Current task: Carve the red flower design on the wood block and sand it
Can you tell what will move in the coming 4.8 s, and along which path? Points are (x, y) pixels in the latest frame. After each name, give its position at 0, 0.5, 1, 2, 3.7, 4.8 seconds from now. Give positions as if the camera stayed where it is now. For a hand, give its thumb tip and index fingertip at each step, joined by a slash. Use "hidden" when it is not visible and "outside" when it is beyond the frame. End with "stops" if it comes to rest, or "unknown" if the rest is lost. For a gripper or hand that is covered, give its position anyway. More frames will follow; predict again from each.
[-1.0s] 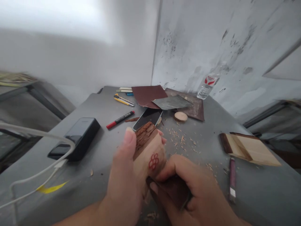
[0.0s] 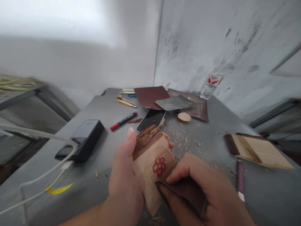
wood block with red flower design: (154, 165) (155, 163) (167, 163) (154, 163) (155, 163) (152, 164)
green-backed sandpaper piece: (187, 194) (181, 202) (194, 193) (193, 179) (189, 167) (181, 176)
left hand: (148, 109)/(169, 121) (143, 135)/(167, 149) (165, 152)/(180, 154) (143, 130)/(164, 136) (151, 139)/(163, 136) (145, 142)/(151, 132)
right hand: (170, 183)/(171, 187) (166, 187)/(168, 196) (173, 178)/(175, 183) (179, 169)/(181, 179) (175, 164)/(187, 182) (166, 172)/(173, 188)

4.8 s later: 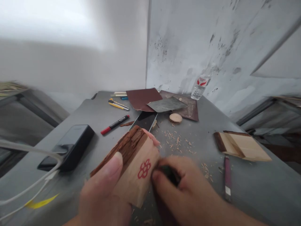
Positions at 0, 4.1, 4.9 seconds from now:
wood block with red flower design: (135, 166) (155, 154) (139, 153)
green-backed sandpaper piece: (169, 176) (203, 169) (191, 134)
wood-handled carving knife: hidden (183, 183) (168, 174)
left hand: (126, 145)/(137, 135) (157, 138)/(161, 139) (126, 127)/(145, 126)
right hand: (155, 173)/(161, 189) (189, 129)/(192, 137) (173, 179)/(172, 181)

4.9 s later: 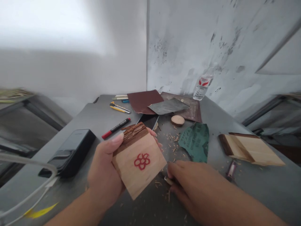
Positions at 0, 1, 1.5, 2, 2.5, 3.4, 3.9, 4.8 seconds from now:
wood-handled carving knife: (170, 182) (180, 170) (182, 170) (179, 170) (179, 173) (179, 175) (183, 170) (185, 171)
left hand: (125, 133)/(145, 131) (127, 120)/(150, 110) (114, 142)/(133, 129) (125, 140)/(146, 131) (128, 142)/(148, 135) (130, 141)/(149, 137) (131, 145)/(148, 139) (119, 134)/(148, 130)
right hand: (176, 187)/(175, 189) (168, 163)/(177, 185) (172, 166)/(155, 156) (174, 163)/(157, 147) (172, 168)/(155, 157) (171, 167)/(157, 166) (169, 165)/(157, 175) (175, 166)/(157, 156)

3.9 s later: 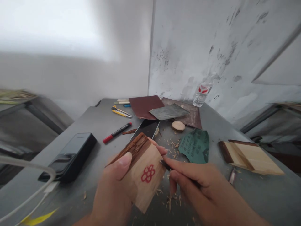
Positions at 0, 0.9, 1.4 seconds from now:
wood block with red flower design: (143, 171) (138, 168) (139, 168)
left hand: (134, 151)/(151, 145) (123, 140)/(151, 137) (126, 141)/(149, 138)
right hand: (171, 172)/(158, 182) (177, 173)/(159, 162) (173, 175)/(157, 172)

